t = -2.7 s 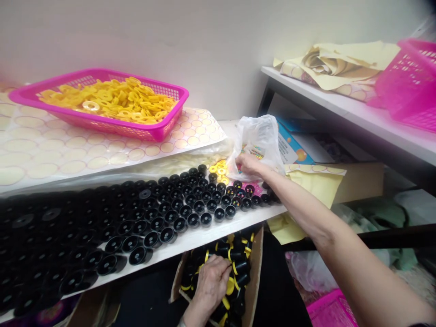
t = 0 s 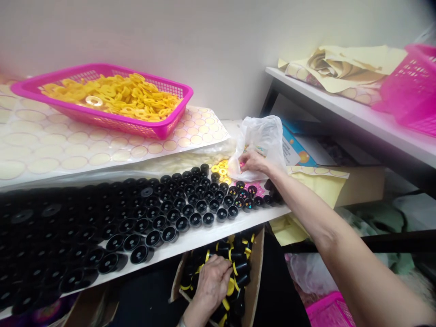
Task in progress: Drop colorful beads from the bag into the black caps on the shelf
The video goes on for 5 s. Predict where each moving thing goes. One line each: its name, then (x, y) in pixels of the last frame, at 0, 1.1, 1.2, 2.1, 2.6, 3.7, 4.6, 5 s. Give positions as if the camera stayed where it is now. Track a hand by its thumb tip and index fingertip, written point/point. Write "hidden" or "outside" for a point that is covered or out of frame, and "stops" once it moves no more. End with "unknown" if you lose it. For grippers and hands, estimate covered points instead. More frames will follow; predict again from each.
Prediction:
small pink bead scoop: hidden (226, 185) (226, 185) (244, 166) (238, 172) (235, 178) (238, 186) (234, 181)

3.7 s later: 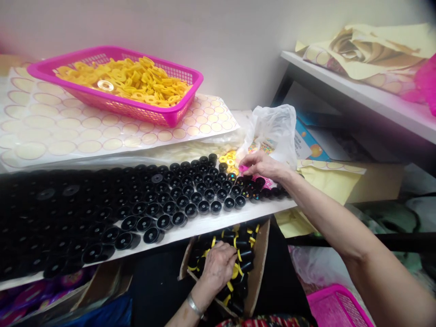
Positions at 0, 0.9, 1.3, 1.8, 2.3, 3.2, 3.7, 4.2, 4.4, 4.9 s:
small pink bead scoop: (243, 169) (246, 177) (243, 171) (224, 251) (226, 256) (233, 246) (250, 194) (250, 158) (250, 150) (257, 169)
left hand: (234, 254)/(236, 260) (234, 254)/(237, 259) (239, 255)/(241, 259) (224, 239)/(232, 238) (231, 249)/(234, 246) (221, 226)/(240, 230) (228, 213)/(245, 205) (248, 262)/(250, 263) (241, 258)/(245, 257) (223, 260)/(221, 260)
right hand: (245, 175)/(243, 172) (253, 178)/(250, 182) (241, 181)/(242, 175) (229, 202)/(230, 206) (232, 178)/(233, 180) (237, 217)/(241, 217) (249, 194)/(248, 197) (246, 154)/(244, 155) (252, 153)/(251, 153) (254, 176)/(255, 172)

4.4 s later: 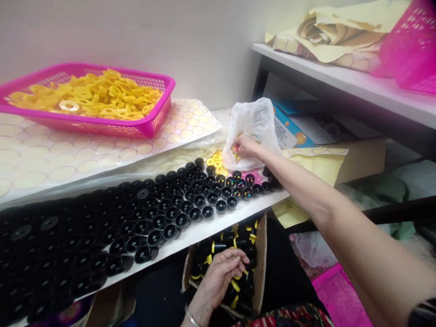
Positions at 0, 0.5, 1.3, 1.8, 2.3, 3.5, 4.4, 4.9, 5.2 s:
small pink bead scoop: (236, 148) (242, 168) (238, 197) hidden hidden (241, 152) (237, 152) (235, 152) (222, 165)
left hand: (240, 259)/(246, 257) (223, 264)/(222, 264) (215, 261)/(216, 261) (215, 260)/(216, 261) stops
right hand: (239, 151)/(238, 152) (241, 175)/(242, 170) (241, 198)/(242, 203) (231, 154)/(231, 150) unknown

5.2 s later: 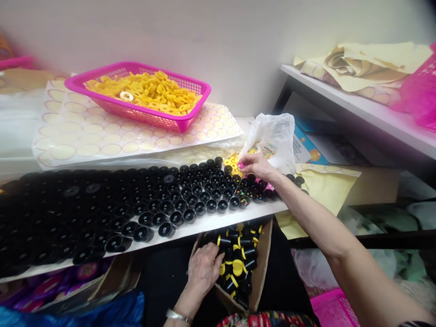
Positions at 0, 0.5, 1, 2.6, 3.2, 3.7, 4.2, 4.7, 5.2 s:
small pink bead scoop: (241, 165) (233, 171) (258, 153) (252, 161) (234, 169) (232, 174) (243, 167) (251, 160) (251, 155)
right hand: (241, 170)/(240, 168) (234, 167)/(232, 169) (262, 155)/(259, 153) (252, 164)/(250, 164) (237, 174)/(233, 172) (237, 174)/(234, 179) unknown

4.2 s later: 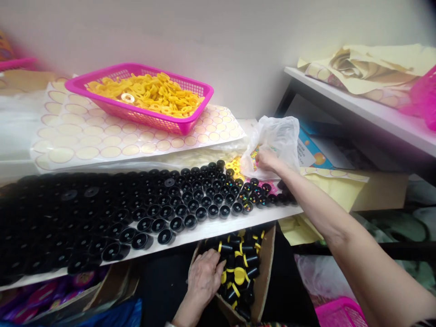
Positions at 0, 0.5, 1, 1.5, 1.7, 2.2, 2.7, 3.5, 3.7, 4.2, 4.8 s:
small pink bead scoop: (245, 170) (254, 164) (253, 159) (254, 163) (251, 164) (254, 167) (260, 162) (235, 194) (233, 198) (256, 158) (253, 165)

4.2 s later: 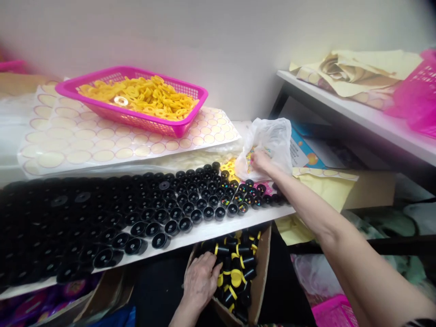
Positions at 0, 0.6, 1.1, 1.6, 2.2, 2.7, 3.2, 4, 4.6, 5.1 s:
small pink bead scoop: (251, 159) (249, 166) (248, 186) (250, 171) (251, 160) (250, 156) (223, 162) (248, 163) (234, 156) (219, 167)
right hand: (255, 164)/(252, 165) (249, 170)/(249, 169) (249, 193)/(248, 187) unknown

